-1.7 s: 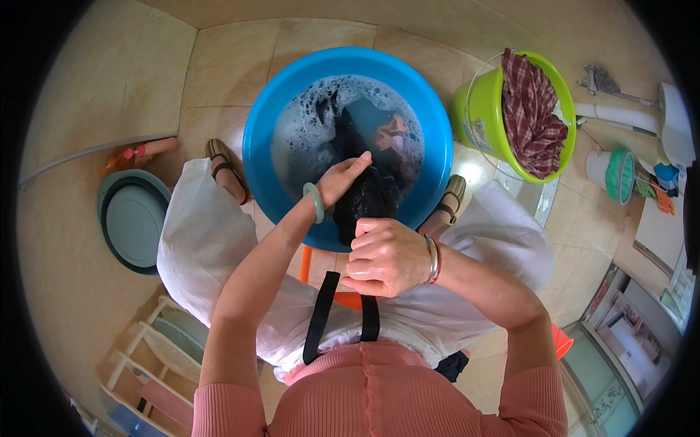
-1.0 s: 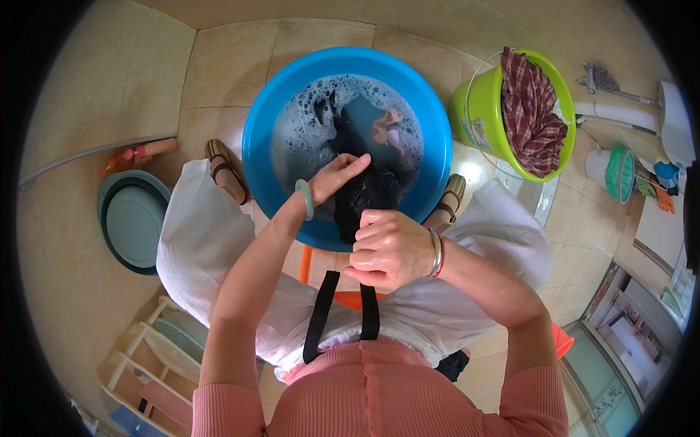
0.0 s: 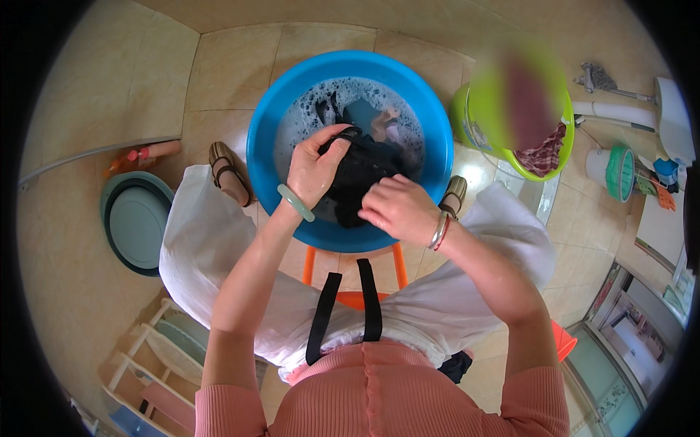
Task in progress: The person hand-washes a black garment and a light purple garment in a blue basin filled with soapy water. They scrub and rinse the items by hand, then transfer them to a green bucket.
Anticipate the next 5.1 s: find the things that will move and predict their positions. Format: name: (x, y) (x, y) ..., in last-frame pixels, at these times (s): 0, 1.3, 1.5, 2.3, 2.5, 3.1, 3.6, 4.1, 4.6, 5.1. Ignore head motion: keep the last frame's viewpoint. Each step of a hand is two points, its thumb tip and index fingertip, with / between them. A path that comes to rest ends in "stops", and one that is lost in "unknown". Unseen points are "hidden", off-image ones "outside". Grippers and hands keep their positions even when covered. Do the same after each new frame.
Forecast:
black garment: (361, 172) (366, 165) (366, 163) (358, 163) (354, 164) (356, 153) (358, 165) (355, 160) (367, 167) (388, 171)
left hand: (345, 141)/(350, 132) (344, 136)/(350, 138) (343, 144)/(346, 135) (345, 160)/(356, 142) (338, 152)/(358, 155) (340, 158)/(356, 166) (306, 125)/(327, 127) (392, 198)/(389, 188) (394, 212)/(391, 189) (357, 191)/(357, 181)
right hand: (369, 212)/(379, 208) (405, 143)/(407, 147) (410, 138)/(412, 142) (320, 215)/(335, 210) (353, 143)/(359, 149) (338, 167)/(344, 167) (400, 129)/(399, 132) (381, 163)/(392, 174) (415, 170)/(413, 152) (442, 158)/(425, 147)

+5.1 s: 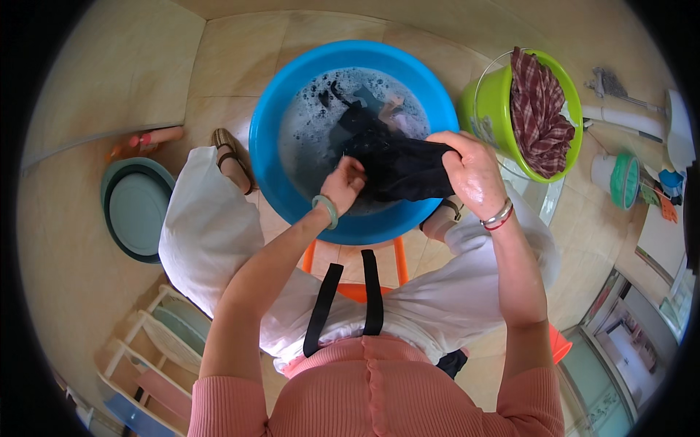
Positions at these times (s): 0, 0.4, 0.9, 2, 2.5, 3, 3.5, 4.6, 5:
black garment: (394, 164) (397, 167) (408, 172) (374, 156) (360, 163) (374, 158) (371, 158) (371, 175) (370, 175)
left hand: (361, 182)/(362, 172) (379, 168)/(375, 161) (367, 188)/(372, 169) (379, 209)/(381, 193) (377, 224)/(375, 203) (402, 210)/(407, 201) (386, 202)/(391, 194) (342, 147)/(387, 147) (339, 149)/(382, 147)
right hand: (450, 153)/(433, 141) (442, 164)/(423, 150) (472, 176)/(459, 168) (412, 176)/(391, 178) (382, 183)/(367, 190) (394, 191)/(416, 168) (401, 193)/(418, 169) (379, 230)/(380, 208) (379, 226)/(380, 205)

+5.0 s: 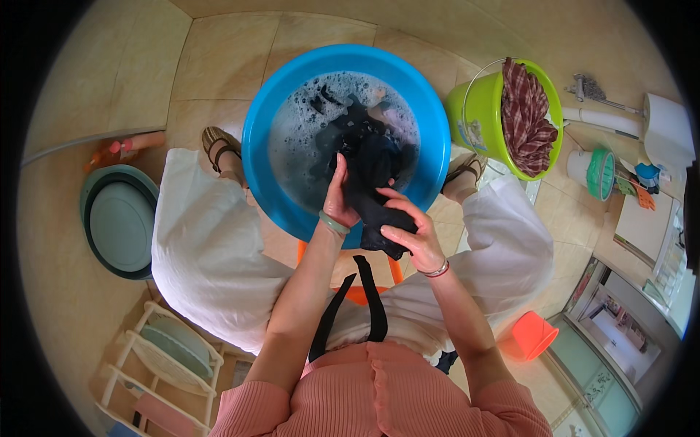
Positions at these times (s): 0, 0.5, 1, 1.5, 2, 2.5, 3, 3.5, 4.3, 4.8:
black garment: (372, 180) (384, 189) (362, 146) (352, 148) (349, 150) (347, 151) (347, 149) (349, 162) (352, 161) (356, 159)
left hand: (338, 154)/(379, 152) (359, 161)/(374, 159) (355, 163)/(355, 164) (341, 174)/(342, 175) (340, 179)/(341, 180) (344, 180)/(345, 178) (337, 182)/(343, 180) (402, 207)/(402, 183) (364, 163)/(372, 166) (354, 166)/(361, 168)
right hand: (385, 230)/(384, 209) (424, 205)/(412, 182) (375, 162)/(376, 168) (352, 183)/(357, 186) (351, 182)/(356, 184) (344, 192)/(349, 193) (339, 188)/(343, 187) (370, 165)/(368, 172) (364, 231)/(349, 190) (378, 167)/(380, 176)

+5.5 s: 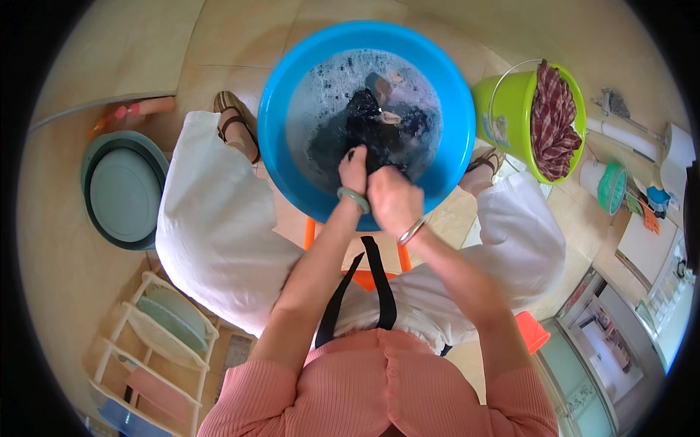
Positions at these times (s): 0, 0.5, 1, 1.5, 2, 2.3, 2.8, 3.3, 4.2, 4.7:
black garment: (374, 139) (379, 147) (390, 143) (386, 141) (379, 147) (382, 155) (380, 155) (389, 168) (390, 159) (383, 163)
left hand: (362, 146)/(368, 151) (420, 156)/(413, 159) (393, 149)/(385, 141) (372, 132)/(382, 145) (363, 147)/(367, 162) (375, 158)/(379, 169) (387, 152)/(392, 171) (443, 176)/(440, 172) (386, 125)/(388, 115) (375, 152)/(385, 156)
right hand: (373, 179)/(381, 186) (426, 140)/(401, 156) (419, 157)/(425, 123) (352, 193)/(361, 187) (355, 191)/(361, 194) (396, 148)/(400, 159) (403, 154)/(408, 152) (399, 158)/(393, 134) (353, 206)/(357, 177) (393, 145)/(398, 152)

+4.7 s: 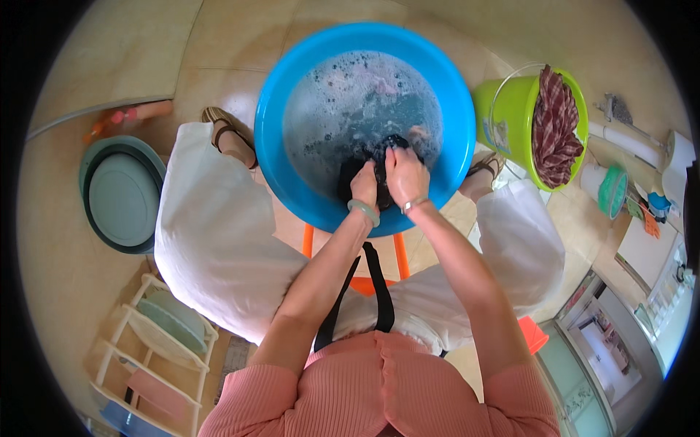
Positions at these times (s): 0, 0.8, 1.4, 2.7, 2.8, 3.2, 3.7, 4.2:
black garment: (378, 169) (375, 164) (384, 172) (368, 178) (370, 178) (379, 150) (383, 168) (373, 174)
left hand: (370, 158)/(381, 162) (366, 160)/(374, 164) (385, 145)/(396, 151) (348, 131)/(332, 130) (347, 133)/(337, 134) (360, 112)/(365, 112) (364, 123)/(371, 126) (353, 117)/(343, 115)
right hand: (388, 152)/(393, 159) (380, 166)/(385, 170) (351, 220)/(356, 217) (373, 133)/(378, 123) (378, 124)/(384, 116) (337, 173)/(344, 164) (382, 115)/(383, 122) (382, 115)/(387, 108)

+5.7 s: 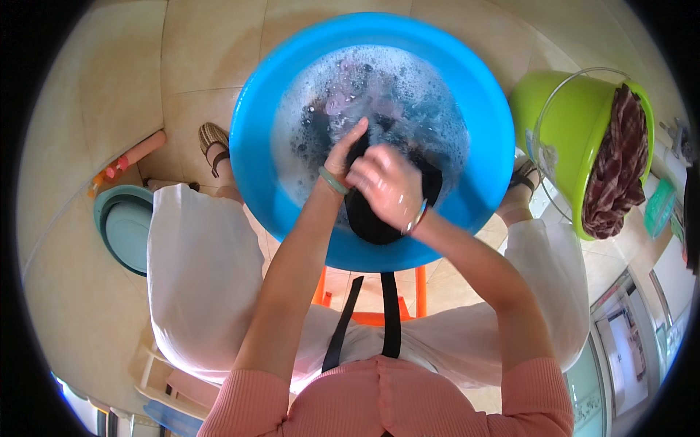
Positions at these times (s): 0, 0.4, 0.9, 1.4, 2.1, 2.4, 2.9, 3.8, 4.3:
black garment: (388, 194) (406, 189) (388, 181) (392, 188) (389, 194) (400, 212) (421, 212) (395, 273) (405, 267)
left hand: (366, 125)/(377, 117) (357, 140)/(376, 150) (354, 126)/(354, 117) (366, 124)/(375, 116) (423, 188)/(423, 199) (463, 289)/(456, 285) (424, 282)/(424, 281) (359, 217)/(391, 170) (452, 307)/(447, 209)
right hand: (355, 179)/(362, 173) (325, 206)/(347, 212) (411, 128)/(420, 116) (329, 231)/(339, 223) (436, 152)/(413, 167) (418, 149)/(393, 170) (457, 258)/(461, 189) (406, 312)/(418, 280) (503, 299)/(467, 254)

